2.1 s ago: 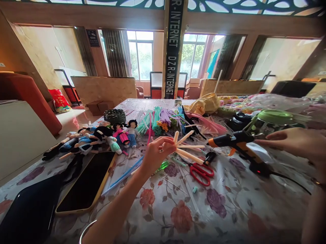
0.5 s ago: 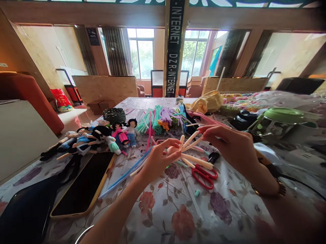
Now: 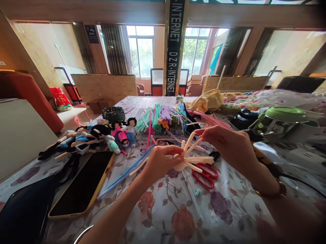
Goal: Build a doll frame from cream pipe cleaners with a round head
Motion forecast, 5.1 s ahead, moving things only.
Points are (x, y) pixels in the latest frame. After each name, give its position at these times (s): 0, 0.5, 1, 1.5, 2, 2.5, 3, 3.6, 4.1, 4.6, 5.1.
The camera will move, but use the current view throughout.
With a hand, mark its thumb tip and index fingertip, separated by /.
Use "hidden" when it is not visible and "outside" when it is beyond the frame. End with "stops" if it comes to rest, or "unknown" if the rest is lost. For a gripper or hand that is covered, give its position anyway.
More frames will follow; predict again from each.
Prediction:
cream pipe cleaner doll frame: (185, 158) (187, 162) (189, 163) stops
left hand: (182, 157)/(185, 154) (184, 163)/(187, 161) (188, 164)/(187, 163) (185, 165)/(188, 165) (188, 164)/(191, 162) (190, 164)/(191, 164) (190, 162)/(194, 161) (188, 162)/(193, 157) stops
right hand: (202, 136)/(202, 138) (200, 139)/(201, 143) (198, 140)/(200, 143) (198, 140)/(200, 142) (202, 140)/(202, 144) (201, 141)/(201, 143) (202, 140)/(201, 142) (201, 140)/(202, 142) (199, 142)/(198, 139) (200, 142)/(196, 139) (198, 143)/(194, 137)

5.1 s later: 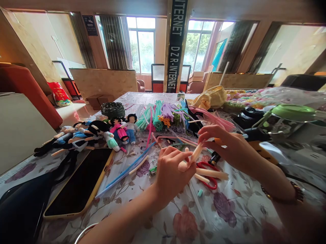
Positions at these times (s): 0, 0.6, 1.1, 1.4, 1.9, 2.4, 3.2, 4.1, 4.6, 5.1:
cream pipe cleaner doll frame: (194, 165) (192, 165) (191, 162) (190, 160) (188, 160) (189, 160) (189, 159) (190, 159) (193, 156) (196, 153)
left hand: (192, 161)/(196, 157) (191, 159)/(194, 158) (191, 156)/(192, 154) (192, 153)/(192, 153) (190, 153)/(192, 152) (192, 153)/(191, 150) (186, 149)/(187, 152) (171, 144)/(168, 141) (174, 136)/(174, 143) (199, 150)/(195, 146)
right hand: (203, 142)/(198, 136) (199, 146)/(198, 133) (194, 153)/(194, 133) (194, 151)/(196, 132) (193, 151)/(196, 131) (194, 148)/(200, 129) (194, 147)/(200, 128) (195, 147)/(201, 128) (198, 145)/(205, 126) (201, 142)/(207, 123)

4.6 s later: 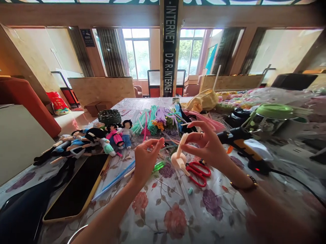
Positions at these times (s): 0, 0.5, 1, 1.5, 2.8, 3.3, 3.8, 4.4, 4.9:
left hand: (164, 140)/(165, 146) (186, 151)/(182, 147) (186, 150)/(184, 147) (181, 148)/(181, 145) (181, 149)/(181, 147) (181, 150)/(182, 148) (184, 153)/(184, 151) stops
right hand: (183, 147)/(189, 129) (185, 144)/(191, 127) (186, 144)/(192, 127) (183, 146)/(189, 129) (185, 146)/(192, 129) (188, 141)/(195, 127) (188, 140)/(196, 126) (190, 137)/(194, 127) (193, 135)/(190, 141)

